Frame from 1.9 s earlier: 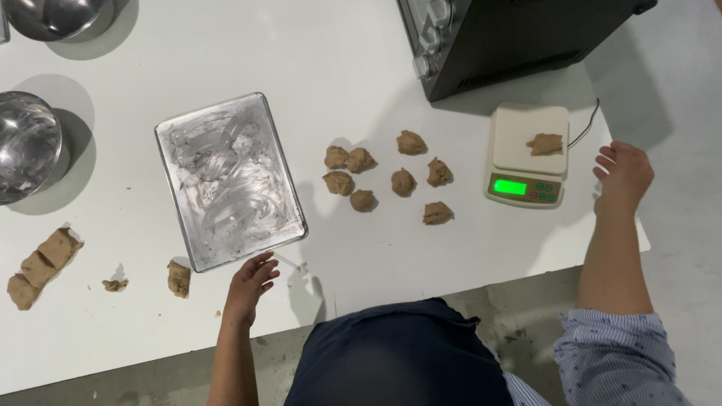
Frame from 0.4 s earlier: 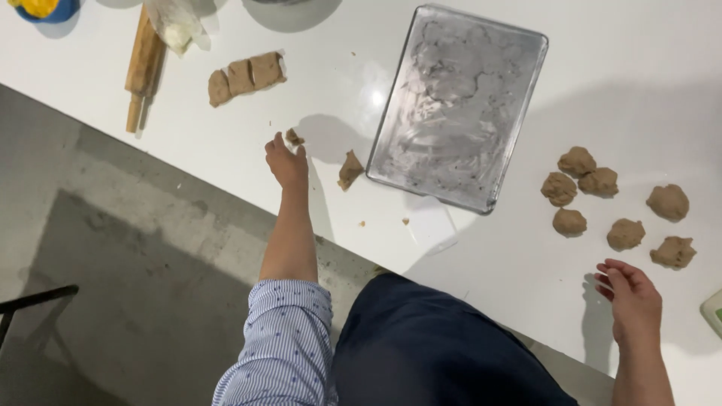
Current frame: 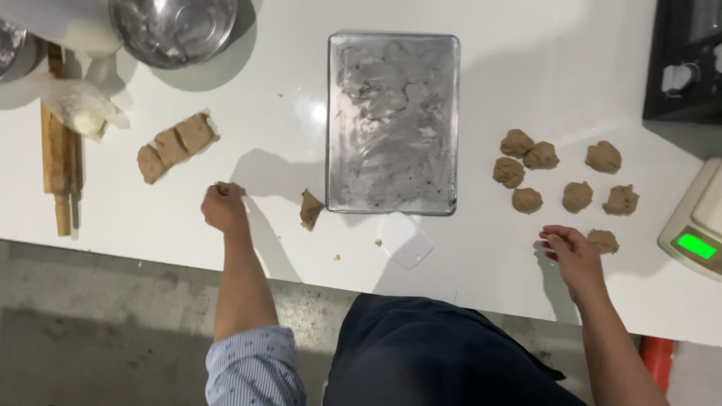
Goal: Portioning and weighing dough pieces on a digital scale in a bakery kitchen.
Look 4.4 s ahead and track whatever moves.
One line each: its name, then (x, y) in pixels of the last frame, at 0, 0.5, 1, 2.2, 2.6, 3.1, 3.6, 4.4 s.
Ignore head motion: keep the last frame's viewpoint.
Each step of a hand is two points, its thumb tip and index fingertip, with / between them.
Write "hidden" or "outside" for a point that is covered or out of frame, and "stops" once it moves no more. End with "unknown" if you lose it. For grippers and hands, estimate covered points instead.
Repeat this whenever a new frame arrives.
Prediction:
flat brown dough piece: outside outside outside outside outside outside (658, 191) (666, 191)
small dough scrap: (223, 188) (524, 235) (686, 228) outside outside hidden hidden hidden
oblong brown dough piece: (309, 209) (309, 209) (309, 209) (309, 209) (309, 209) (309, 209) (309, 209) (319, 198)
left hand: (233, 186)/(231, 190) (483, 242)/(492, 228) (503, 256)/(505, 230) (490, 246)/(490, 229) (488, 249)/(488, 232) (467, 258)/(466, 242) (422, 259)/(420, 247) (332, 212)/(307, 184)
right hand: (554, 237)/(547, 231) (510, 250)/(521, 214) (675, 231)/(671, 228) outside outside outside (648, 195)/(656, 173) (415, 247)/(414, 229)

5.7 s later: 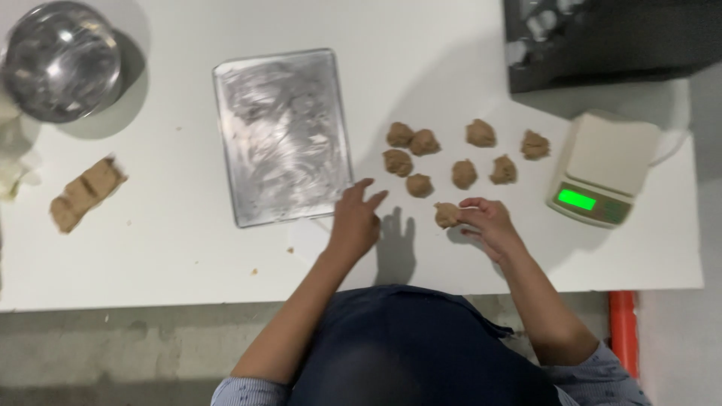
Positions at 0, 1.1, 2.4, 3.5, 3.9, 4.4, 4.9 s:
oblong brown dough piece: (448, 214) (601, 158) hidden hidden hidden hidden hidden
white plastic dough scraper: (312, 240) (312, 240) (310, 276) (181, 242) (303, 229) (310, 267) (301, 260)
left hand: (370, 219)/(385, 193) (295, 253)/(292, 234) (280, 296)/(271, 288) (159, 295)/(144, 288) (169, 283)/(155, 270) (289, 288)/(284, 276) (283, 268)/(292, 255)
right hand: (462, 213)/(462, 207) (462, 227)/(455, 213) (313, 280)/(325, 267) (183, 244)/(185, 234) (306, 229)/(306, 219) (314, 269)/(317, 259) (307, 262)/(306, 249)

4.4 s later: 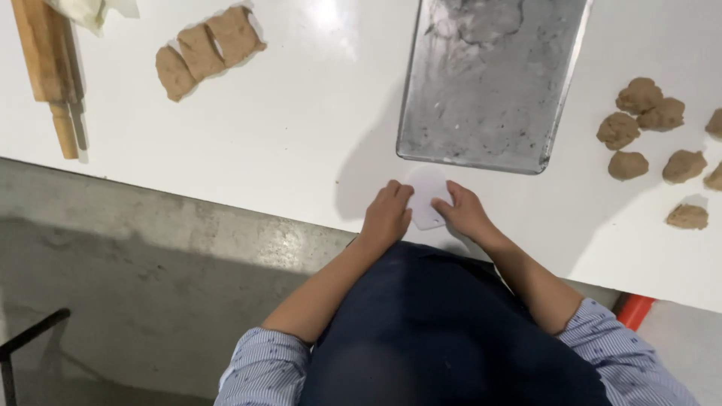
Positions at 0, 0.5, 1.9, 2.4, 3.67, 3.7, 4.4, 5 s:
white plastic dough scraper: (428, 196) (432, 187) (464, 161) (399, 139) (248, 29) (252, 30) (331, 108) hidden
thin dough sliver: hidden hidden hidden hidden (238, 40) (239, 40) (315, 46) (393, 133)
left hand: (412, 214)/(413, 199) (418, 191)/(420, 177) (323, 143)/(315, 117) (172, 73)/(137, 37) (229, 68)/(217, 35) (229, 70)/(216, 34) (315, 56)/(318, 52) (394, 140)/(393, 121)
right hand: (433, 201)/(434, 190) (438, 191)/(433, 176) (475, 164)/(471, 158) (414, 144)/(413, 137) (258, 48)/(263, 30) (261, 45)/(268, 29) (339, 118)/(333, 111) (397, 150)/(395, 130)

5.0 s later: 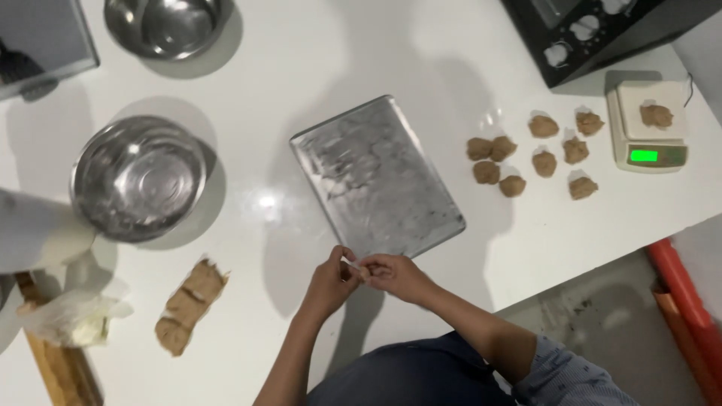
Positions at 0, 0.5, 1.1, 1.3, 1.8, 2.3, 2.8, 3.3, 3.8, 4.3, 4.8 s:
white plastic dough scraper: hidden hidden hidden hidden hidden hidden hidden hidden (286, 308) (206, 242) (206, 297)
large brown dough piece: (205, 281) (205, 281) (205, 281) (205, 281) (205, 281) (205, 281) (205, 281) (205, 281) (155, 298) (122, 327) (185, 314)
squarish brown dough piece: (186, 307) (186, 307) (186, 307) (186, 307) (186, 307) (186, 307) (186, 307) (186, 307) (186, 307) (120, 323) (169, 315)
thin dough sliver: (357, 268) (624, 144) hidden hidden hidden hidden hidden hidden hidden hidden hidden
left hand: (359, 273)/(353, 260) (419, 255)/(408, 232) (439, 253)/(427, 234) (428, 250)/(415, 232) (418, 258)/(404, 242) (416, 250)/(406, 236) (339, 274)/(328, 265) (198, 292)/(169, 279) (190, 288)/(180, 285) (161, 328)/(148, 321) (201, 309)/(195, 309)
right hand: (365, 281)/(358, 265) (625, 144)/(628, 138) (700, 120)/outside outside outside (661, 121)/(676, 104) (497, 200)/(493, 190) (313, 329)/(281, 312) (295, 317)/(285, 294) (204, 244)/(207, 228) (208, 296)/(207, 294)

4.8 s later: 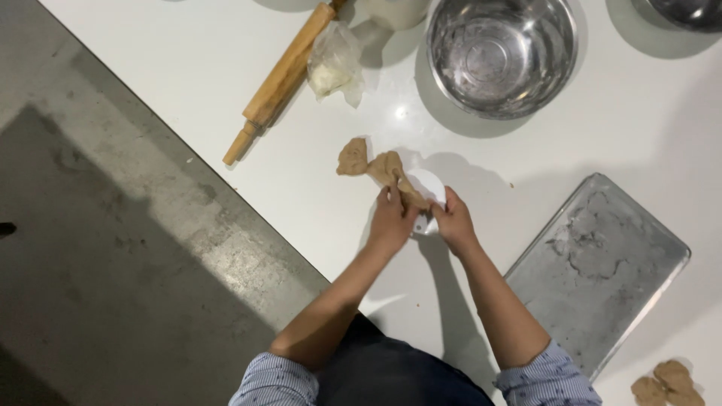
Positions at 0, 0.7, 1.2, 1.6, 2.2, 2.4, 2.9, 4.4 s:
white plastic dough scraper: (425, 200) (522, 299) (528, 318) (565, 329) (502, 283) (488, 271) (554, 321) hidden
large brown dough piece: (413, 197) (505, 291) (508, 313) (503, 303) (497, 301) (500, 301) (508, 300) (508, 300)
squarish brown dough piece: (386, 168) (468, 238) (482, 235) stops
small dough scrap: hidden hidden hidden hidden hidden hidden (544, 286) outside
left hand: (413, 201)/(398, 187) (495, 327)/(490, 284) (491, 317)/(517, 285) (504, 318)/(502, 295) (490, 294)/(501, 283) (486, 284)/(492, 277) (511, 281)/(515, 258) outside/(612, 392)
right hand: (431, 203)/(426, 196) (530, 300)/(532, 298) (537, 324)/(540, 315) (579, 332)/(575, 318) (500, 295)/(510, 292) (487, 287)/(494, 281) (567, 345)/(570, 333) outside

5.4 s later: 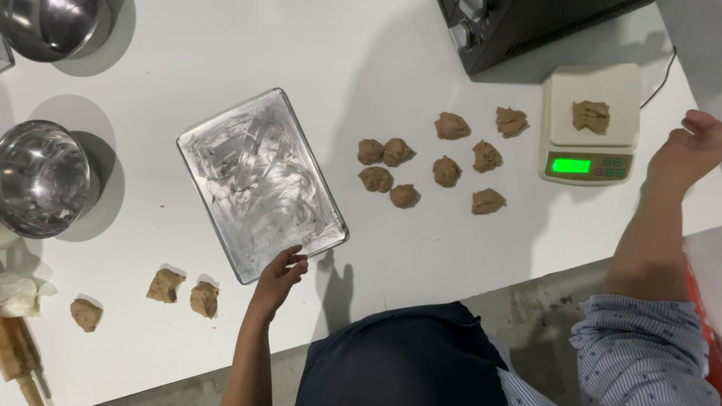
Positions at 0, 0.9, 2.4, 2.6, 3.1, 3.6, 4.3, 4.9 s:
oblong brown dough piece: (590, 116) (548, 113) (353, 121) stops
large brown dough piece: (204, 299) (204, 299) (218, 279) (251, 280) (469, 189) (572, 122) (565, 110) (567, 127)
left hand: (304, 263)/(301, 246) (284, 284)/(281, 270) (222, 288)/(211, 269) (247, 300)/(231, 266) (258, 280)/(254, 254) (273, 274)/(267, 252) (276, 272)/(269, 255) (278, 278)/(272, 260)
right hand: (681, 131)/(692, 119) (537, 123)/(547, 108) (245, 281)/(245, 259) (257, 282)/(259, 261) (472, 199)/(482, 178) (569, 145)/(583, 115) (651, 145)/(660, 129) (550, 139)/(572, 107)

